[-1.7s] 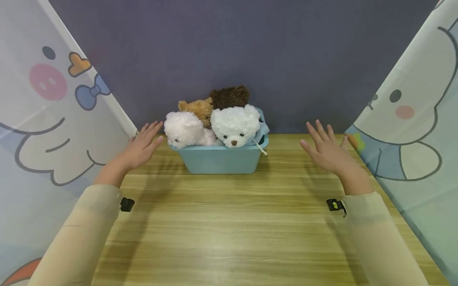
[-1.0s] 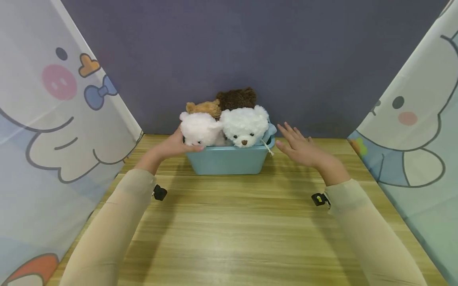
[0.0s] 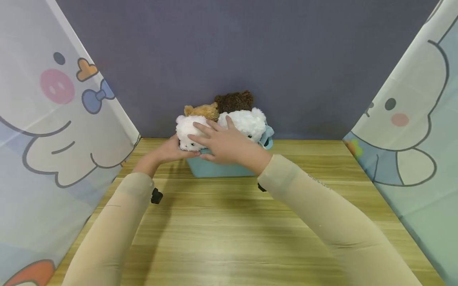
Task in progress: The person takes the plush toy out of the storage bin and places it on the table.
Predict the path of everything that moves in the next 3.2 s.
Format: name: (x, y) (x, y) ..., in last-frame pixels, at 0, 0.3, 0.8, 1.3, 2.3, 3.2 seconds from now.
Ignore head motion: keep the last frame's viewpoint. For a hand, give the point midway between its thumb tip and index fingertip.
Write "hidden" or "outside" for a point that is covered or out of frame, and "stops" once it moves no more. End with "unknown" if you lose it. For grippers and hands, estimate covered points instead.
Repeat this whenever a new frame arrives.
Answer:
white teddy bear in blue hoodie: (248, 129) (248, 129) (248, 129) (242, 134) (239, 137) (249, 130)
pale pink teddy bear: (191, 132) (194, 134) (193, 136) (200, 137) stops
left hand: (195, 142) (187, 138) (189, 137) (185, 131) (190, 134) (189, 135)
right hand: (191, 146) (188, 147) (193, 145) (226, 122) (227, 127) (239, 105)

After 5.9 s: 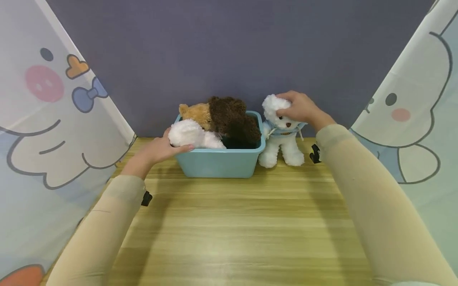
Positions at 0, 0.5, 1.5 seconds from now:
white teddy bear in blue hoodie: (282, 133) (269, 132) (272, 135)
right hand: (278, 101) (263, 99) (269, 107)

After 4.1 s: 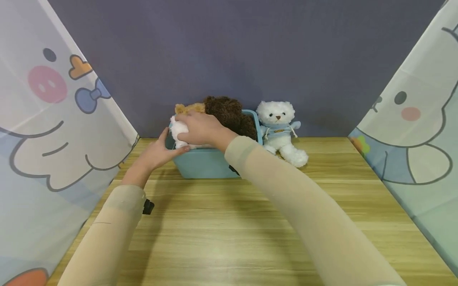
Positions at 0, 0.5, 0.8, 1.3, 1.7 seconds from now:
pale pink teddy bear: (181, 133) (186, 132) (191, 130) (202, 129) (210, 125)
right hand: (172, 125) (175, 127) (178, 121) (190, 114) (201, 104)

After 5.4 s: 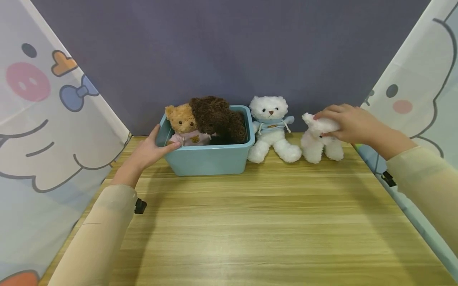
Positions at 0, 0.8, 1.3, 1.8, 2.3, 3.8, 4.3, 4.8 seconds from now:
pale pink teddy bear: (320, 137) (324, 140) (324, 136) (320, 132) (319, 127) stops
dark brown teddy bear: (219, 121) (219, 121) (219, 121) (219, 121) (219, 121) (219, 121) (226, 114) (221, 131)
right hand: (324, 128) (331, 130) (327, 123) (325, 115) (331, 99) (199, 95) (179, 122) (194, 102)

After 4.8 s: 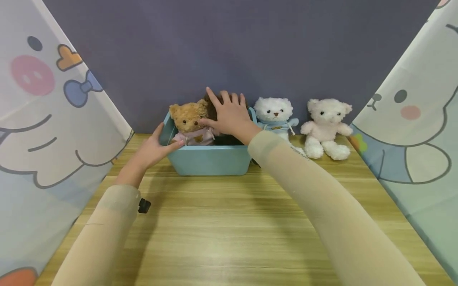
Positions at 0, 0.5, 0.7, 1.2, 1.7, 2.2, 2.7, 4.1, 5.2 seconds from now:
dark brown teddy bear: (226, 131) (229, 127) (229, 125) (225, 124) (223, 121) (227, 116) (233, 124) (241, 122) (304, 139)
right hand: (200, 102) (225, 108) (225, 111) (223, 113) (216, 107) (228, 98) (239, 117) (259, 132) (324, 149)

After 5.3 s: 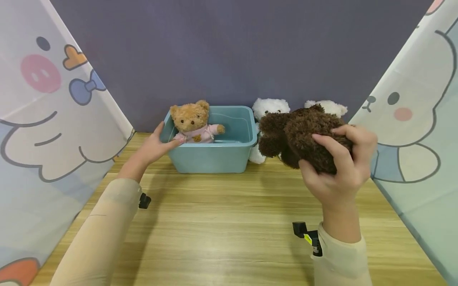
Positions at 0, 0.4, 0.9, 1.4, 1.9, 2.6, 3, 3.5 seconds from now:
dark brown teddy bear: (298, 137) (288, 153) (272, 162) (272, 164) (277, 160) (282, 152) (276, 157) (276, 157)
right hand: (318, 145) (302, 144) (277, 146) (269, 153) (277, 139) (277, 120) (261, 98) (200, 90)

